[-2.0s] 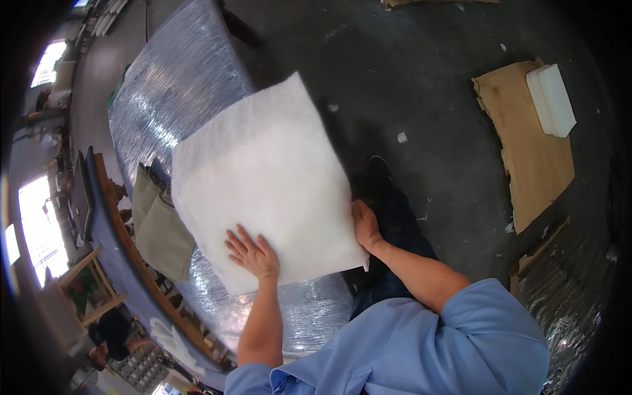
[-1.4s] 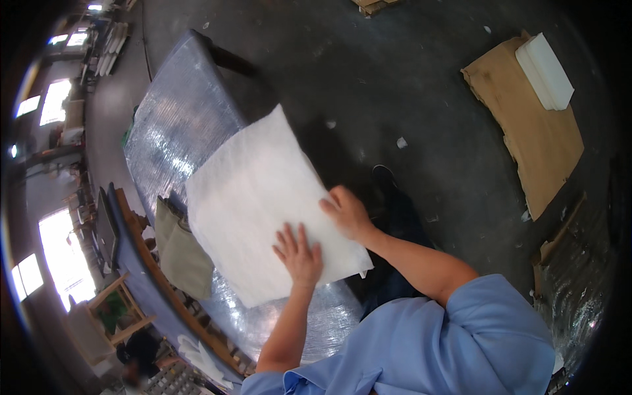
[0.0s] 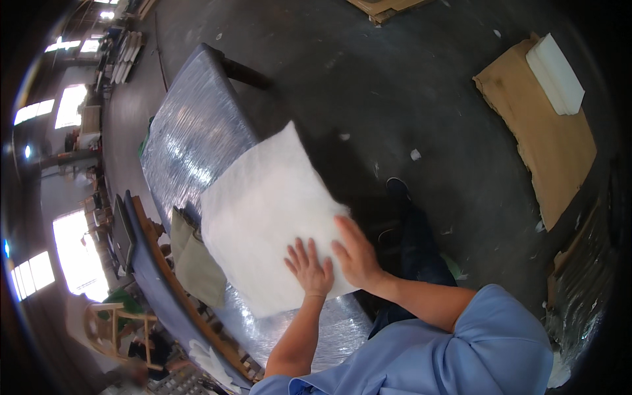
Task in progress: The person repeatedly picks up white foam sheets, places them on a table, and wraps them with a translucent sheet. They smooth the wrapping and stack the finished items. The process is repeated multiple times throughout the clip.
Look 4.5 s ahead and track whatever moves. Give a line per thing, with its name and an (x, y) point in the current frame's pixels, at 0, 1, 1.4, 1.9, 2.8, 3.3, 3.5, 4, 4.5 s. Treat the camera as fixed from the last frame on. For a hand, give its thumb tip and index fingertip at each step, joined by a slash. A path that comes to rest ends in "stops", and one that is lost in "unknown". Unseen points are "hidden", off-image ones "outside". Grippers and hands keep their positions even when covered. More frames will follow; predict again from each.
white foam pad wrapped in fiber batting: (275, 223) (282, 220) (279, 220) (280, 221) (280, 226) (281, 227) (285, 229) (290, 227) (301, 297)
left hand: (328, 257)/(309, 238) (335, 257)/(317, 237) (332, 258)/(313, 238) (333, 256)/(314, 237) (332, 257)/(313, 238) (300, 256)/(279, 243) (253, 267)/(237, 267) (237, 272)/(248, 272) (312, 353)/(318, 338)
right hand: (337, 237)/(341, 216) (326, 167)/(320, 175) (335, 165)/(331, 176) (325, 167)/(322, 180) (353, 240)/(359, 223) (340, 237)/(354, 215) (342, 237)/(354, 216) (345, 230)/(352, 213) (292, 256)/(290, 241)

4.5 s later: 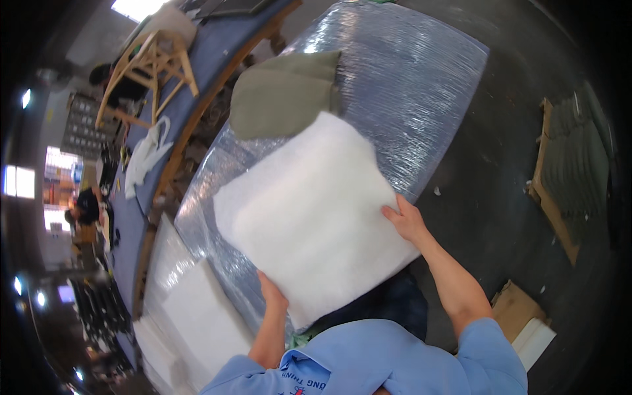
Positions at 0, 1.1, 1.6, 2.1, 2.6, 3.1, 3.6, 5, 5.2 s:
white foam pad wrapped in fiber batting: (316, 223) (319, 234) (319, 229) (316, 232) (319, 228) (324, 239) stops
left hand: (259, 265)/(272, 259) (288, 306)/(297, 305) (290, 305)/(293, 307) (290, 313)/(292, 311) (287, 306)/(301, 308) (285, 301)/(285, 303) (271, 264)/(273, 269) (254, 245)/(266, 251) (251, 249)/(263, 254)
right hand: (385, 207)/(389, 197) (396, 212)/(399, 218) (404, 210)/(409, 214) (410, 207)/(408, 198) (390, 234)/(392, 229) (397, 201)/(401, 179) (351, 198)/(358, 177) (327, 161)/(350, 165) (337, 146)/(352, 160)

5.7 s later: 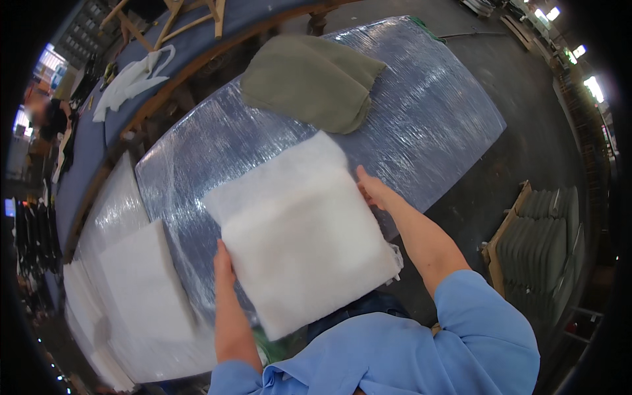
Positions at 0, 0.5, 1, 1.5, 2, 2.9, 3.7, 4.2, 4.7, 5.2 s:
white foam pad wrapped in fiber batting: (302, 237) (300, 238) (301, 236) (300, 237) (298, 236) (301, 239) (306, 234) (305, 237) (302, 239) (316, 265)
left hand: (215, 240)/(227, 245) (212, 270)/(223, 275) (242, 297)/(254, 294) (251, 317)/(261, 315) (258, 320)/(267, 317) (253, 315)/(263, 316) (224, 229)/(234, 235) (227, 220)/(237, 233) (229, 222)/(236, 232) (219, 259)/(212, 265)
right hand: (355, 167)/(354, 187) (366, 185)/(364, 201) (376, 228)/(371, 245) (393, 243)/(386, 256) (386, 247)/(376, 259) (391, 222)/(384, 233) (361, 164)/(358, 179) (350, 157)/(353, 174) (338, 186)/(339, 180) (365, 215)/(357, 202)

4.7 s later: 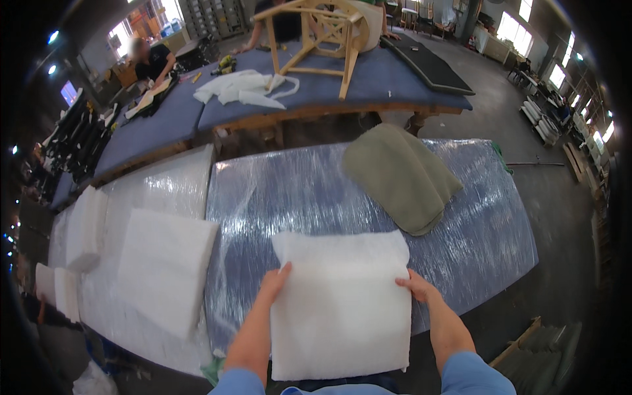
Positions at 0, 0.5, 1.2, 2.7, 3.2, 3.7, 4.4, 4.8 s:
white foam pad wrapped in fiber batting: (341, 306) (351, 332) (279, 329) (264, 388) (258, 378) outside (261, 382) (260, 389)
left hand: (288, 262)/(285, 273) (277, 289)/(259, 290) (158, 309)/(167, 302) (264, 372)/(261, 355) (249, 374)/(244, 354) (243, 375)/(234, 353) outside/(193, 372) outside/(201, 380)
right hand: (392, 276)/(392, 271) (408, 306)/(405, 294) (341, 357)/(350, 330) (320, 370)/(308, 369) (289, 371)/(298, 365) outside/(233, 394) (206, 388)/(201, 375) (220, 376)/(214, 367)

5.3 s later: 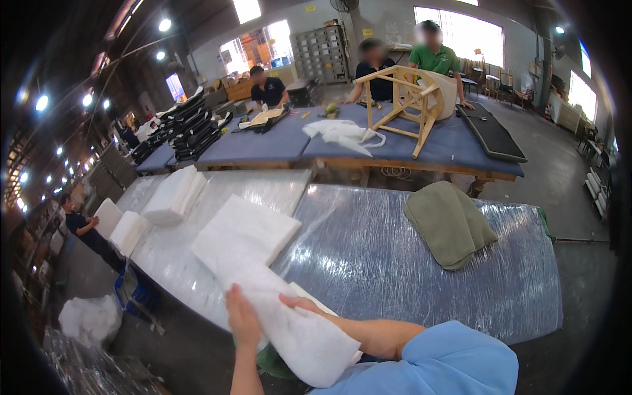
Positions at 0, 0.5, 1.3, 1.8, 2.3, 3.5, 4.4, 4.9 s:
left hand: (250, 304)/(237, 288) (254, 291)/(245, 276) (232, 275)/(228, 275) (216, 277)/(208, 269) (265, 302)/(254, 287) (297, 327)/(282, 308) (304, 344)/(287, 320) (297, 349)/(281, 329)
right hand: (279, 296)/(268, 308) (279, 296)/(266, 305) (275, 297)/(262, 306) (279, 294)/(267, 303) (281, 294)/(266, 304) (301, 319)/(299, 325) (314, 338)/(309, 338) (316, 337)/(312, 338)

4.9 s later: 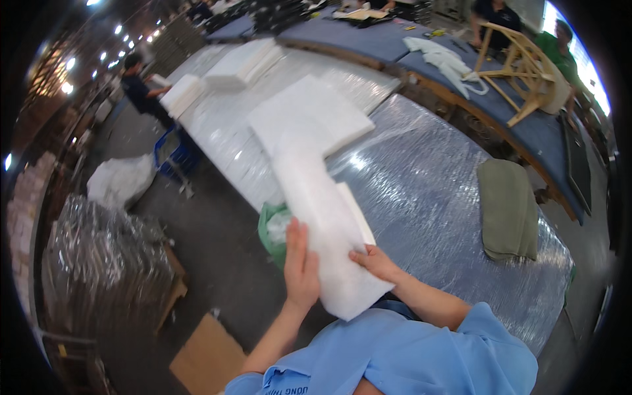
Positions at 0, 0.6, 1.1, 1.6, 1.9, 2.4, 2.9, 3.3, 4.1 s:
white foam pad wrapped in fiber batting: (328, 235) (326, 224) (336, 219) (340, 224) (345, 226) (344, 231) (343, 226) (343, 218) (331, 230)
left hand: (328, 263)/(321, 233) (360, 295)/(352, 269) (351, 275)/(338, 247) (330, 210)/(325, 188) (334, 194)/(327, 174) (312, 158)/(295, 145) (303, 150)/(285, 136) (357, 278)/(327, 254) (328, 223)/(301, 188)
right hand: (348, 254)/(343, 253) (349, 249)/(342, 248) (356, 247)/(347, 246) (356, 250)/(346, 248) (357, 248)/(348, 248) (360, 248)/(350, 248) (362, 247)/(351, 245) (359, 248)/(349, 247) (332, 205)/(325, 213)

